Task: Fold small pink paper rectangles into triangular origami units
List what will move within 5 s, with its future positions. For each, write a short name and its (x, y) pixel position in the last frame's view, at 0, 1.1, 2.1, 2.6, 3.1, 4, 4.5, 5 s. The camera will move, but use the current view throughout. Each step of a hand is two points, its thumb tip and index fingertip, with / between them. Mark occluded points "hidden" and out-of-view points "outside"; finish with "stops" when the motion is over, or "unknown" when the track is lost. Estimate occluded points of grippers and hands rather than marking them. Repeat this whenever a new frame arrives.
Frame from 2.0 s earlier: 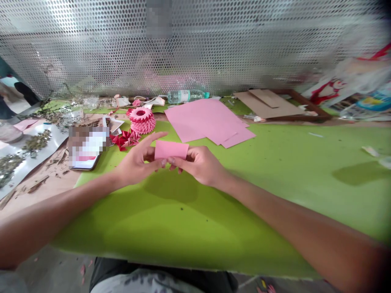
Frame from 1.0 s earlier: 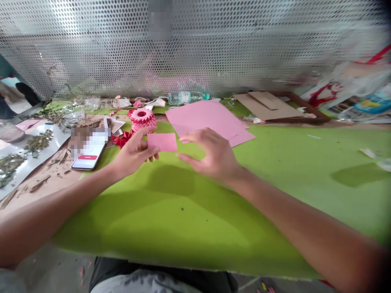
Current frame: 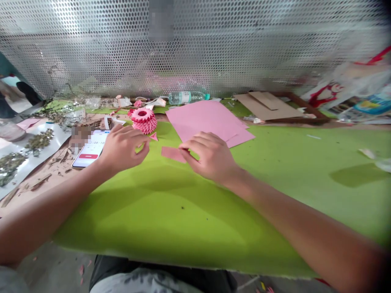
small folded pink paper: (173, 154) (169, 163) (168, 159) (168, 161) (168, 160) (166, 154) (170, 160) (166, 154)
left hand: (149, 147)/(154, 146) (162, 154)/(168, 137) (167, 164)/(171, 148) (164, 160)/(167, 159) (163, 156)/(165, 156) (157, 149)/(160, 151) (167, 167)/(173, 147) (156, 149)/(161, 148)
right hand: (178, 151)/(178, 153) (171, 162)/(185, 170) (172, 155)/(170, 159) (170, 162)/(171, 160) (170, 160)/(173, 160) (181, 149)/(181, 151) (172, 155)/(181, 162) (178, 156)/(177, 155)

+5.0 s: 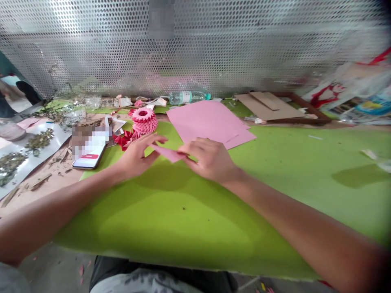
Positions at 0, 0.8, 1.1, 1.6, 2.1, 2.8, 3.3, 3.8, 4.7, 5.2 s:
small folded pink paper: (167, 154) (166, 158) (167, 157) (167, 157) (156, 155) (157, 157) (169, 162) (165, 163) (169, 162) (170, 161)
small pink paper rectangle: hidden hidden hidden hidden (180, 153) (214, 134) (226, 134) stops
left hand: (157, 149)/(162, 148) (154, 158)/(167, 153) (159, 159)/(168, 153) (165, 159)/(169, 153) (159, 160)/(158, 150) (163, 163)/(163, 151) (164, 157)/(168, 151) (162, 160)/(173, 150) (167, 154)/(164, 152) (170, 157)/(168, 157)
right hand: (179, 156)/(178, 155) (178, 163)/(167, 157) (177, 162)/(166, 152) (173, 160)/(165, 150) (178, 161)/(174, 147) (205, 136)/(203, 132) (172, 165)/(170, 161) (172, 164)/(172, 165) (169, 166)/(166, 159) (174, 159)/(170, 157)

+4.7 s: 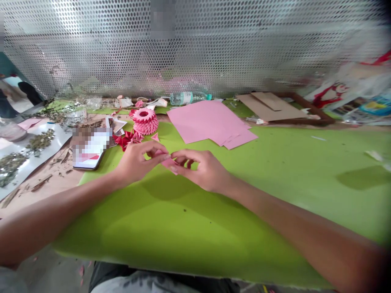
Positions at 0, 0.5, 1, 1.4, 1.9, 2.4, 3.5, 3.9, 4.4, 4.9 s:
small folded pink paper: (169, 163) (171, 162) (170, 162) (173, 157) (176, 152) (162, 143) (168, 172) (168, 173) (174, 162) (173, 161)
left hand: (167, 155)/(165, 153) (170, 158)/(169, 158) (168, 156)/(166, 158) (171, 161)/(172, 150) (164, 153)/(163, 135) (161, 147)/(159, 134) (168, 160)/(168, 162) (169, 163)/(171, 161) (171, 162)/(172, 160) (172, 161)/(174, 158)
right hand: (170, 167)/(166, 160) (175, 159)/(170, 158) (173, 160)/(170, 156) (170, 165)/(173, 168) (175, 159)/(178, 163) (186, 143)/(187, 149) (172, 177)/(167, 176) (171, 178)/(168, 177) (174, 163)/(174, 164) (176, 161)/(176, 163)

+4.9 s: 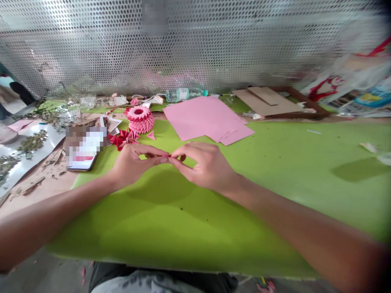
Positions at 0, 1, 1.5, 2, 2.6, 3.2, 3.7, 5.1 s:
left hand: (168, 159)/(170, 156) (165, 153)/(166, 155) (162, 153)/(165, 153) (161, 153)/(164, 155) (158, 154)/(163, 157) (159, 153)/(164, 154) (163, 151)/(162, 152) (166, 160)/(160, 163)
right hand: (172, 159)/(172, 161) (171, 155)/(173, 159) (173, 159)/(166, 153) (174, 158)/(166, 154) (169, 160)/(162, 157) (169, 154)/(167, 154) (170, 152)/(168, 155) (167, 157)/(166, 159)

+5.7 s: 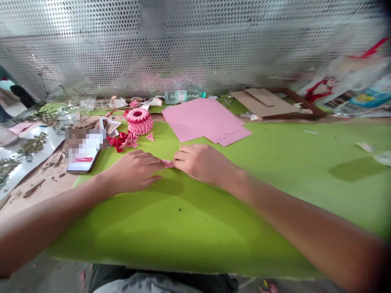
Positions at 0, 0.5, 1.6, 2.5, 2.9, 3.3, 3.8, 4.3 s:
left hand: (160, 173)/(167, 165) (162, 176)/(168, 172) (160, 177)/(171, 170) (166, 174)/(172, 170) (168, 167)/(167, 166) (164, 168)/(174, 164) (172, 161)/(167, 161) (169, 158)/(159, 171)
right hand: (178, 164)/(176, 168) (172, 164)/(176, 164) (169, 161)/(175, 160) (173, 159)/(174, 151) (170, 166)/(173, 164) (173, 163)/(175, 167) (167, 162)/(167, 162) (166, 159)/(164, 163)

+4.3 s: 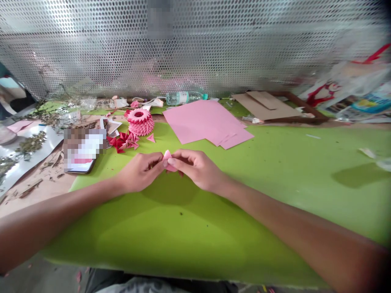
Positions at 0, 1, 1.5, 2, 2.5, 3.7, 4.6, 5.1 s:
small folded pink paper: (169, 162) (167, 174) (166, 157) (164, 160) (159, 168) (159, 167) (160, 166) (172, 160)
left hand: (170, 160)/(159, 173) (166, 170)/(165, 178) (166, 160)/(166, 162) (164, 160)/(164, 160) (159, 159)/(158, 164) (158, 161)/(157, 163) (162, 158)/(161, 161) (170, 161)/(163, 175)
right hand: (167, 161)/(165, 165) (165, 166)/(172, 172) (170, 163)/(170, 162) (171, 172)/(166, 171) (168, 180)/(162, 181) (165, 179)/(164, 178) (162, 173)/(166, 159) (165, 171)/(169, 158)

